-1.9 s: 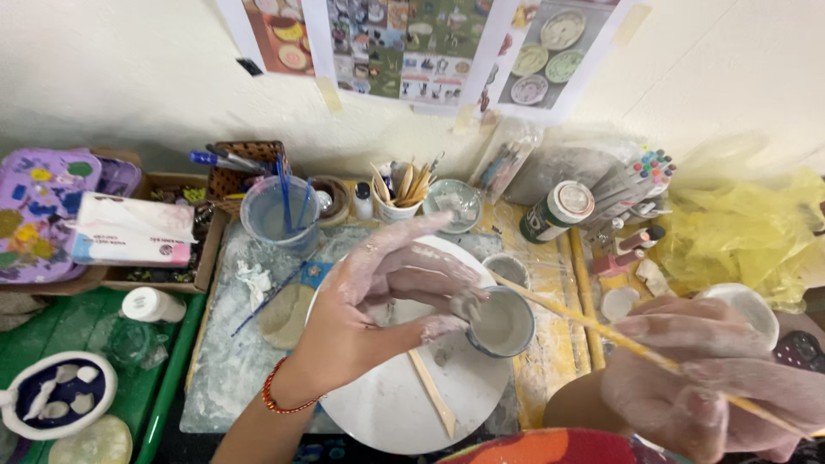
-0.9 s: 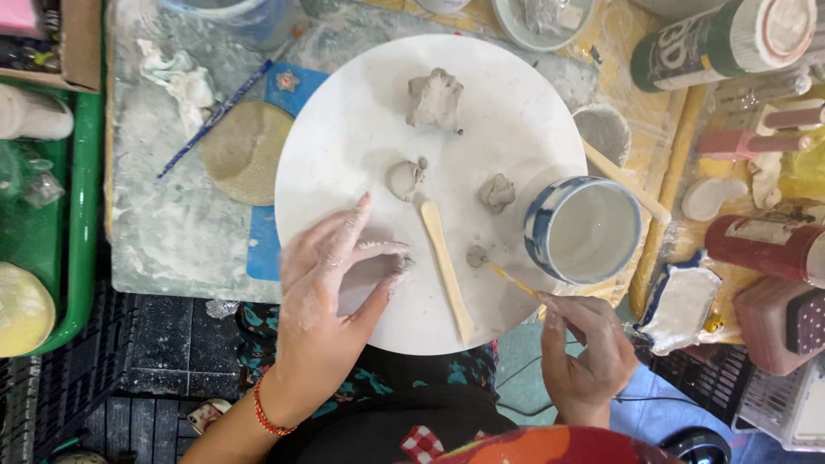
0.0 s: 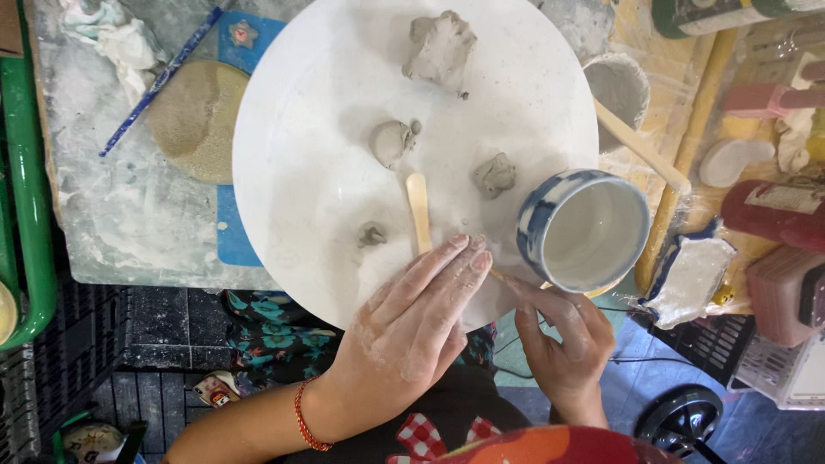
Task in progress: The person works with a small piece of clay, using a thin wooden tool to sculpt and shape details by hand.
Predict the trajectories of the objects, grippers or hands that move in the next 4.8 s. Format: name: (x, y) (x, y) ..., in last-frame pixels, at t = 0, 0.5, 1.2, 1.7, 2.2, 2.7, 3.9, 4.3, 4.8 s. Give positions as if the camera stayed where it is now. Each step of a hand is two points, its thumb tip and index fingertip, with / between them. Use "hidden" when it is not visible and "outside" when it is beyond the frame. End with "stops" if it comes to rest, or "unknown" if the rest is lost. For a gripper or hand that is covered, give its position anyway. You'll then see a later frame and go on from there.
thin yellow wooden sculpting tool: (528, 290) (499, 283) (566, 325) (500, 292) (493, 301) (510, 299) (533, 331) (583, 341) (618, 280)
left hand: (455, 314)/(479, 256) (446, 297)/(437, 221) (454, 295)/(423, 232) (444, 286)/(437, 235) (432, 294)/(437, 236) (450, 289)/(442, 237) (458, 316)/(473, 286) (472, 323)/(466, 279) (483, 354)/(494, 324)
right hand: (522, 297)/(531, 286) (514, 305)/(513, 283) (595, 340)/(600, 319) (517, 307)/(525, 295) (512, 325)/(512, 301) (534, 306)/(546, 303) (550, 330)/(536, 326) (610, 340)/(600, 332) (638, 288)/(667, 301)

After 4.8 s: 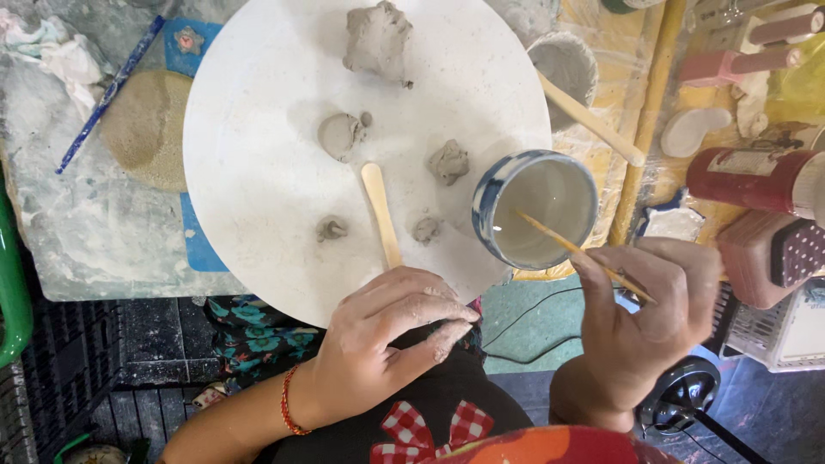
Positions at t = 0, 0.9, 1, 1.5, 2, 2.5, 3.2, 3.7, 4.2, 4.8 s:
thin yellow wooden sculpting tool: (586, 256) (556, 341) (554, 340) (564, 344) (558, 364) (563, 372) (564, 378) (566, 379) (623, 350) (600, 328)
left hand: (454, 339)/(463, 311) (457, 349)/(466, 323) (459, 347)/(464, 325) (464, 360)/(473, 345) (455, 372)/(462, 354) (461, 371)/(468, 347) (461, 380)/(469, 339) (456, 376)/(463, 347) (452, 378)/(458, 346) (457, 392)/(458, 362)
right hand: (606, 264)/(634, 274) (591, 341)/(608, 326) (590, 344)/(607, 326) (594, 350)/(599, 328) (590, 374)/(605, 351) (576, 376)/(604, 360) (571, 387)/(603, 365) (578, 393)/(596, 369) (649, 371)/(671, 353) (621, 352)/(646, 332)

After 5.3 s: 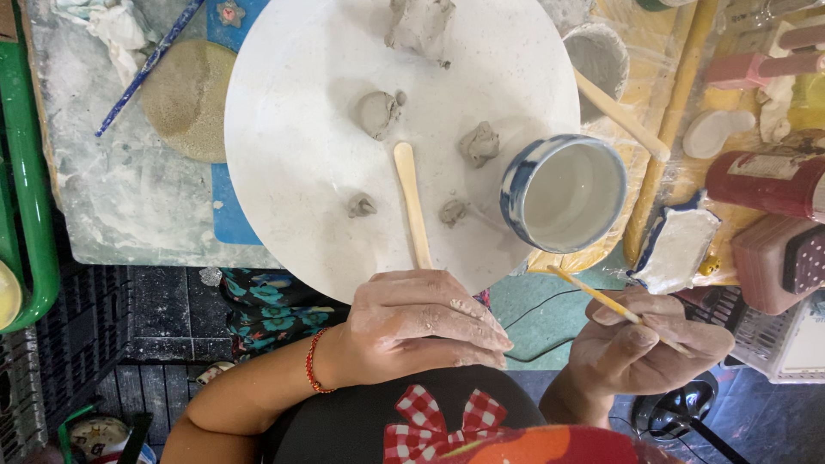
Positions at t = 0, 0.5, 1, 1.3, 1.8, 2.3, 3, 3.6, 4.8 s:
thin yellow wooden sculpting tool: (621, 311) (665, 308) (634, 245) (690, 305) (587, 360) (581, 366) (596, 360) (620, 245) (604, 356)
left hand: (487, 369)/(495, 342) (485, 374)/(499, 345) (493, 391)/(490, 351) (483, 361)/(492, 337) (476, 348)/(487, 326) (475, 351)/(480, 332) (473, 353)/(478, 334) (472, 337)/(491, 307) (473, 356)/(481, 348)
right hand: (645, 332)/(667, 321) (683, 331)/(697, 323) (656, 244)/(668, 257) (694, 313)/(694, 303) (625, 361)/(567, 362) (599, 382)/(669, 350) (646, 372)/(643, 354) (643, 257)/(661, 258) (655, 373)/(646, 335)

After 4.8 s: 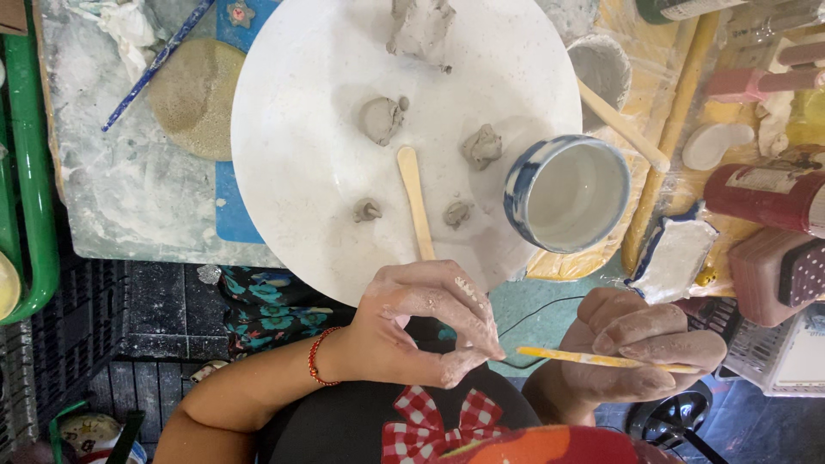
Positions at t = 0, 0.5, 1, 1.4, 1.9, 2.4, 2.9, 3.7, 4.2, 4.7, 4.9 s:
thin yellow wooden sculpting tool: (608, 361) (590, 371) (587, 384) (590, 377) (596, 364) (590, 384) (591, 374) (596, 366) (594, 374) (623, 366) (625, 362)
left hand: (477, 358)/(486, 350) (472, 368)/(490, 340) (474, 361)/(486, 340) (474, 362)/(488, 340) (474, 349)/(492, 327) (480, 365)/(494, 339) (477, 358)/(497, 344) (487, 392)/(499, 344) (487, 368)/(492, 343) (484, 368)/(492, 325) (483, 361)/(491, 334)
right hand: (660, 380)/(650, 342) (634, 390)/(636, 351) (631, 385)/(641, 369) (624, 399)/(638, 360) (635, 379)/(646, 355) (651, 413)/(639, 379) (625, 387)/(644, 362) (632, 382)/(641, 352) (616, 385)/(640, 364) (661, 383)/(675, 360) (664, 377)/(672, 354)

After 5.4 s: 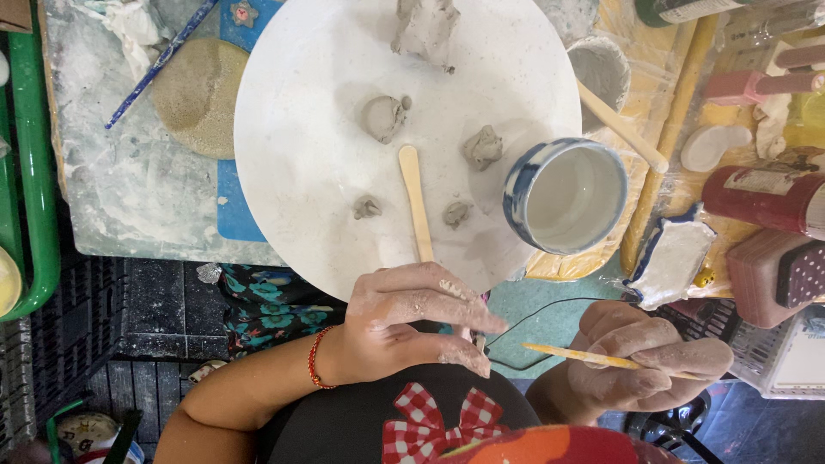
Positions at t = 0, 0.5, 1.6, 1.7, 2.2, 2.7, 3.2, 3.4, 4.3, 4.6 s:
thin yellow wooden sculpting tool: (615, 362) (606, 363) (602, 367) (599, 367) (597, 368) (537, 402) (511, 370) (512, 356) (531, 367) (531, 364)
left hand: (471, 371)/(485, 325) (477, 373)/(484, 332) (472, 387)/(471, 358) (474, 396)/(471, 361) (478, 424)/(487, 392) (459, 424)/(463, 374) (453, 409)/(456, 369) (458, 424)/(454, 362) (466, 417)/(455, 343) (475, 424)/(470, 347)
right hand: (655, 371)/(662, 354) (645, 377)/(657, 353) (651, 384)/(648, 355) (648, 383)/(647, 354) (644, 384)/(645, 356) (583, 364)/(573, 356) (546, 339)/(534, 330) (541, 334)/(532, 329) (565, 353)/(559, 342) (570, 366)/(573, 345)

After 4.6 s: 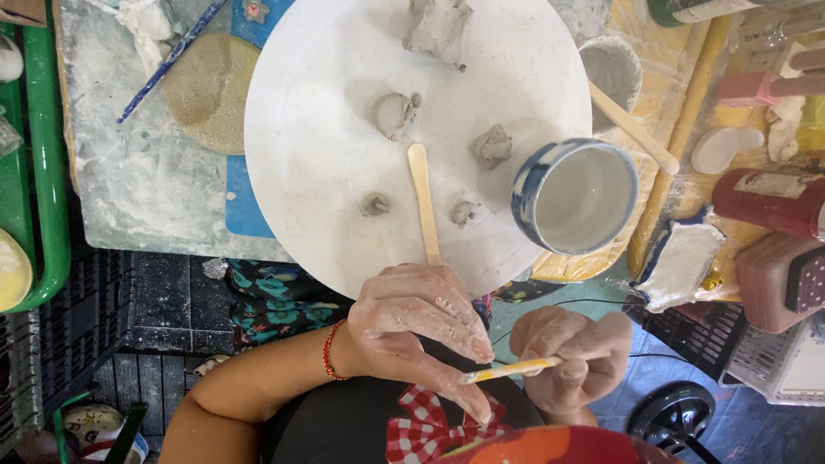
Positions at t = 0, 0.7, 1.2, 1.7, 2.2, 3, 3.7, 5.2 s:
thin yellow wooden sculpting tool: (535, 365) (576, 369) (584, 372) (568, 383) (570, 392) (613, 356) (595, 370) (558, 353)
left hand: (479, 424)/(476, 347) (474, 362)/(476, 335) (472, 339)/(480, 320) (475, 332)/(475, 307) (470, 353)/(476, 324) (477, 359)/(474, 353) (479, 362)/(475, 347) (467, 389)/(440, 339)
right hand: (575, 367)/(577, 346) (593, 384)/(616, 360) (601, 389)/(637, 373) (630, 443)/(592, 389) (575, 417)/(595, 387) (636, 383)/(637, 350) (647, 388)/(629, 353) (587, 361)/(594, 346)

